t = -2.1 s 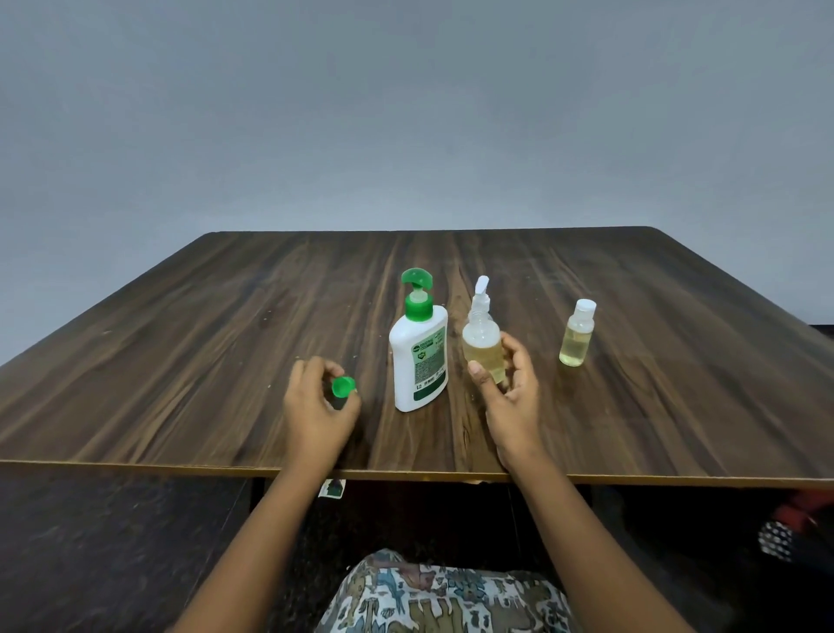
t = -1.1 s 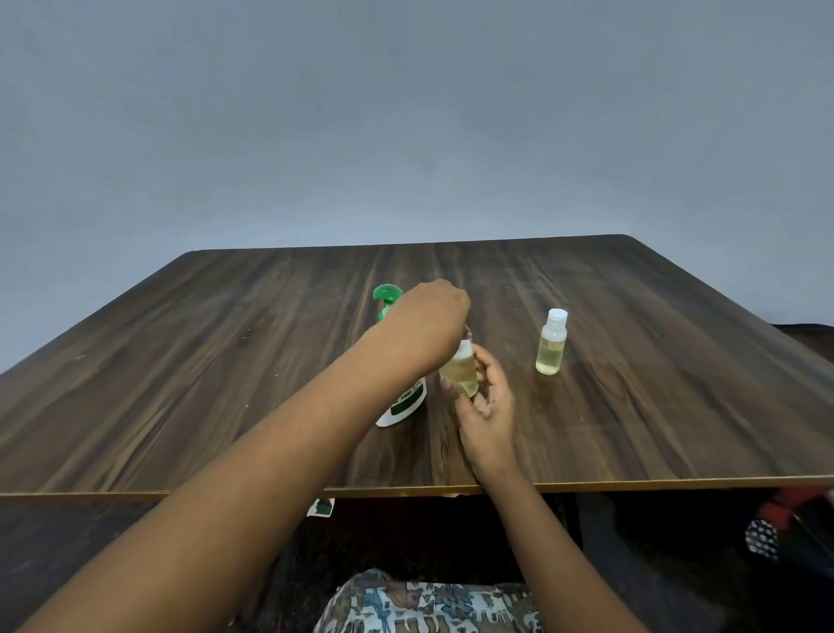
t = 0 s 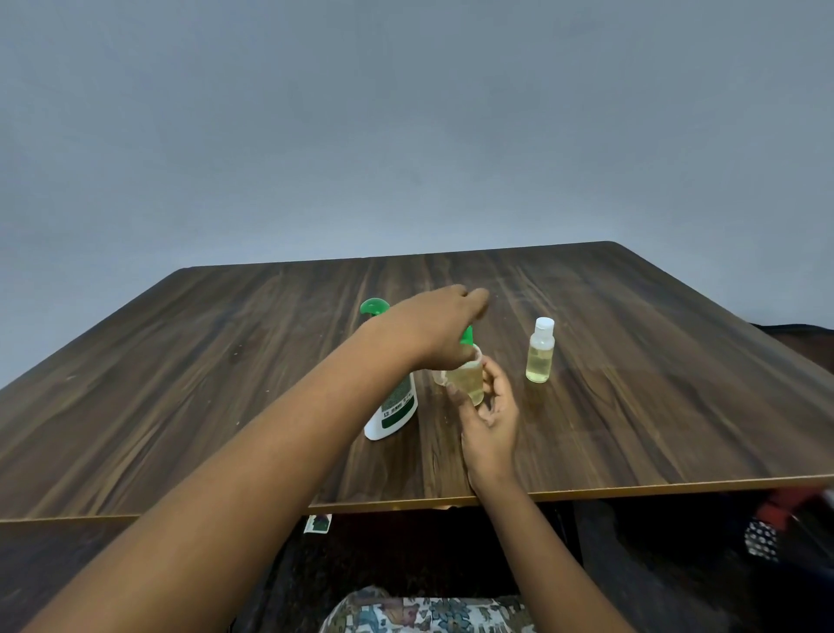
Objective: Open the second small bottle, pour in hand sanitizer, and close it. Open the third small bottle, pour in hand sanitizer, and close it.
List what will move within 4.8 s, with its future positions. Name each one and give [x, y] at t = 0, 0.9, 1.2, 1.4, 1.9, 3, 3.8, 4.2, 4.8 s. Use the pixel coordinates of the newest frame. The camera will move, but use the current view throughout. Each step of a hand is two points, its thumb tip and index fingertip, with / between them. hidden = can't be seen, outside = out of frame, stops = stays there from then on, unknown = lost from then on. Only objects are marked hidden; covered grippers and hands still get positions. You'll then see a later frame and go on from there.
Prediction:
green bottle cap: [467, 335] [503, 344] [516, 343] stops
small round bottle of yellow liquid: [465, 375] [506, 377] stops
clear oval plastic bottle: hidden hidden hidden [471, 373] [439, 403] [437, 407] [434, 383] [429, 367] [413, 363]
white pump top with tube: hidden hidden hidden hidden [424, 368] [404, 375] [292, 420] [266, 402] [266, 402]
left hand: [474, 341]/[476, 316] [467, 326]/[472, 288] [444, 337]/[465, 307] [457, 341]/[476, 307] [454, 388]/[470, 341] [420, 385]/[420, 346] [289, 394]/[274, 417] [366, 363]/[331, 301] [408, 363]/[384, 285]
right hand: [446, 384]/[474, 353] [489, 386]/[515, 366] [497, 382]/[533, 362] [491, 363]/[538, 344] [422, 399]/[421, 404] [415, 402]/[431, 398] [423, 388]/[433, 366] [425, 372]/[427, 337] [404, 368]/[411, 352]

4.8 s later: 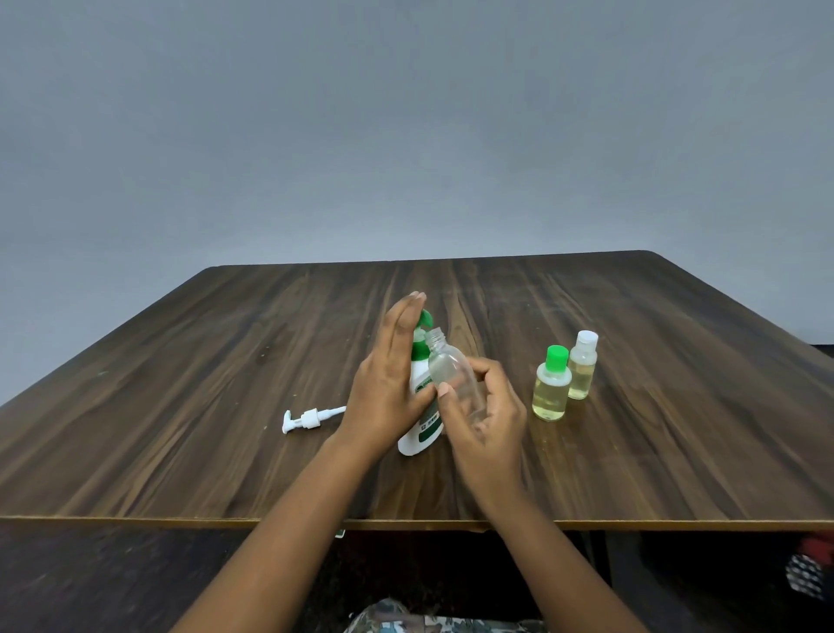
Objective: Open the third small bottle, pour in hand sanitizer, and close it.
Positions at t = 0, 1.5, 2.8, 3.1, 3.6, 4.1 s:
clear oval plastic bottle: [456, 377] [463, 371] stops
left hand: [445, 375]/[425, 293] [441, 370]/[420, 305] [413, 330]/[422, 332] [415, 319]/[423, 324] [419, 303]/[421, 328] [413, 294]/[416, 326]
right hand: [445, 382]/[452, 365] [454, 377]/[481, 346] [468, 383]/[491, 358] [465, 380]/[491, 353] [464, 380]/[488, 357] [460, 377]/[486, 358]

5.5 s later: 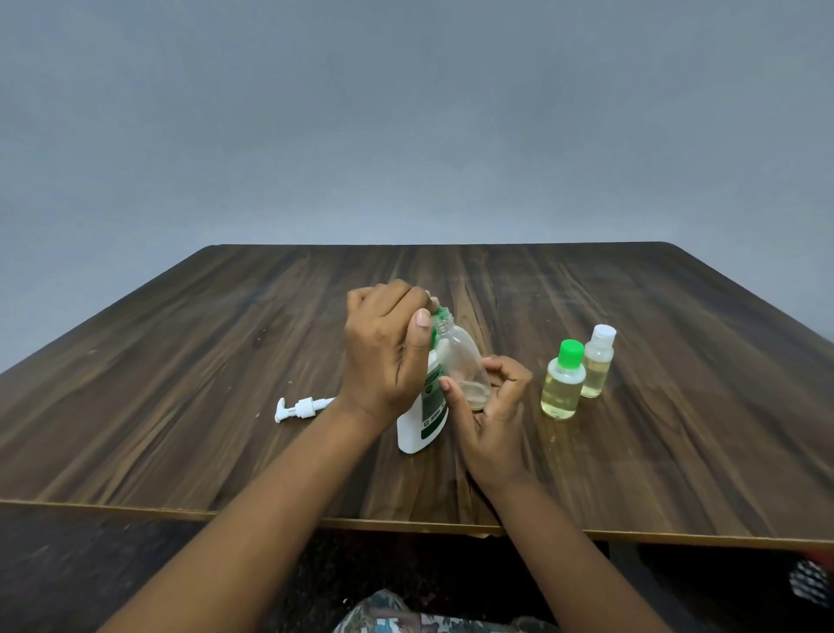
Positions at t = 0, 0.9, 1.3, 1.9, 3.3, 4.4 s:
left hand: [411, 298]/[425, 319] [415, 304]/[428, 320] [421, 308]/[427, 326] [419, 303]/[428, 320] [432, 305]/[432, 326] [434, 305]/[431, 327]
right hand: [446, 377]/[484, 358] [453, 378]/[484, 357] [455, 382]/[486, 361] [448, 378]/[478, 348] [453, 372]/[474, 344] [446, 382]/[473, 353]

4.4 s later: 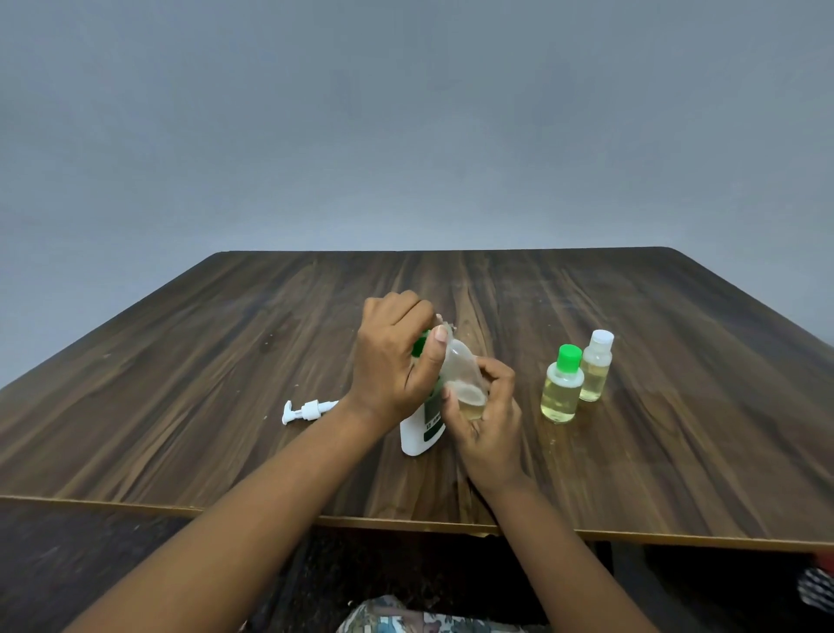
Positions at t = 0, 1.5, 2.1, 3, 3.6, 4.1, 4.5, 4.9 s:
left hand: [434, 312]/[432, 333] [425, 299]/[426, 330] [423, 305]/[428, 335] [430, 304]/[440, 322] [436, 291]/[438, 322] [421, 303]/[440, 322] [416, 309]/[433, 329] [422, 295]/[437, 323]

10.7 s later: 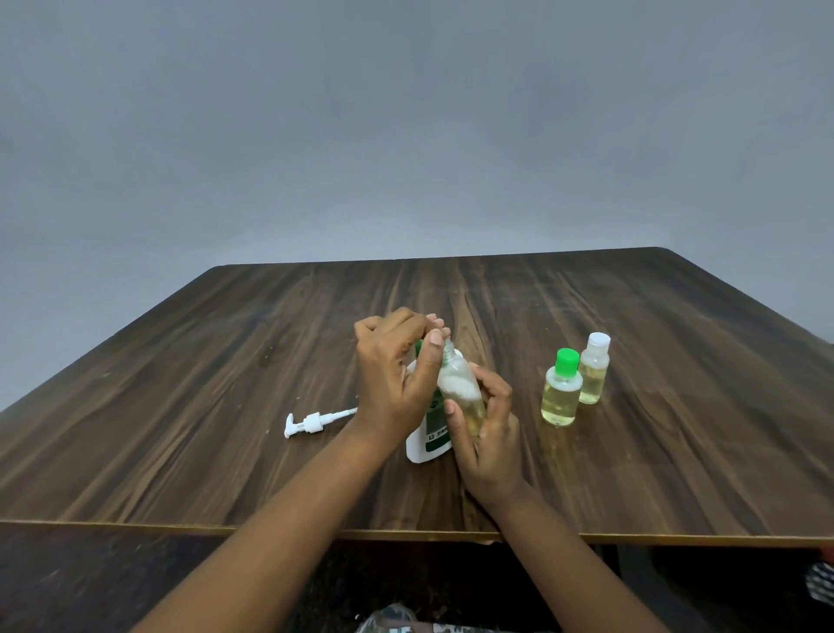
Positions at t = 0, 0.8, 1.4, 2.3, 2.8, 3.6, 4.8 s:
left hand: [423, 324]/[445, 335] [424, 308]/[450, 327] [428, 307]/[447, 328] [430, 329]/[442, 338] [423, 320]/[446, 326] [434, 330]/[448, 332] [421, 318]/[447, 330]

